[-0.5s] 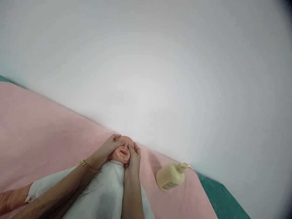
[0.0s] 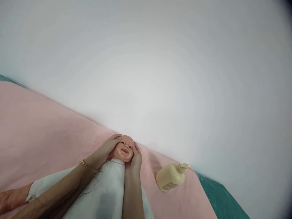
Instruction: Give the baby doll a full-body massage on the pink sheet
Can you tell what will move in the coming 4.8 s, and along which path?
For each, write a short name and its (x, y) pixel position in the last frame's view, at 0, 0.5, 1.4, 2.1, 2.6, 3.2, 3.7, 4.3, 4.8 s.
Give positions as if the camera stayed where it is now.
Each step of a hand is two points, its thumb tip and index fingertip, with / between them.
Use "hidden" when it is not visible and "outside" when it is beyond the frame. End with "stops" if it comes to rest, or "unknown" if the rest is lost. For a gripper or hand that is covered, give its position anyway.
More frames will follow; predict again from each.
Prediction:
baby doll in white outfit: (106, 189) (106, 189) (106, 189) (106, 189) (106, 190) (105, 190) (105, 190) (107, 195) (105, 192)
left hand: (121, 137)/(122, 136) (128, 140)/(122, 136) (126, 136)/(123, 137) (126, 138)/(122, 137) (126, 136)/(123, 136) (126, 139)/(121, 136) (122, 138)/(122, 135) (123, 156)/(119, 138) (121, 156)/(117, 140)

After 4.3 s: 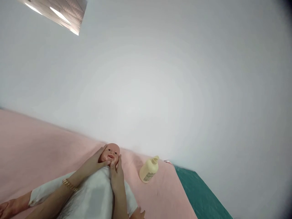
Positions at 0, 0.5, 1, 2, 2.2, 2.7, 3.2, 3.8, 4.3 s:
baby doll in white outfit: (97, 192) (95, 190) (98, 185) (91, 198) stops
left hand: (110, 159)/(105, 146) (108, 158)/(104, 147) (108, 154)/(107, 146) (107, 156)/(106, 146) (105, 154)/(105, 146) (109, 158)/(107, 149) (106, 155)/(107, 146) (109, 157)/(106, 148) (106, 153)/(106, 146)

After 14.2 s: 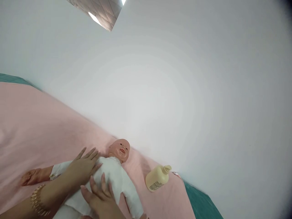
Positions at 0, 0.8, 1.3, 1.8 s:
left hand: (98, 162)/(102, 155) outside/(123, 207) (95, 169)/(103, 159) (94, 210)/(115, 188)
right hand: (77, 218)/(84, 185) (122, 178)/(125, 166) unknown

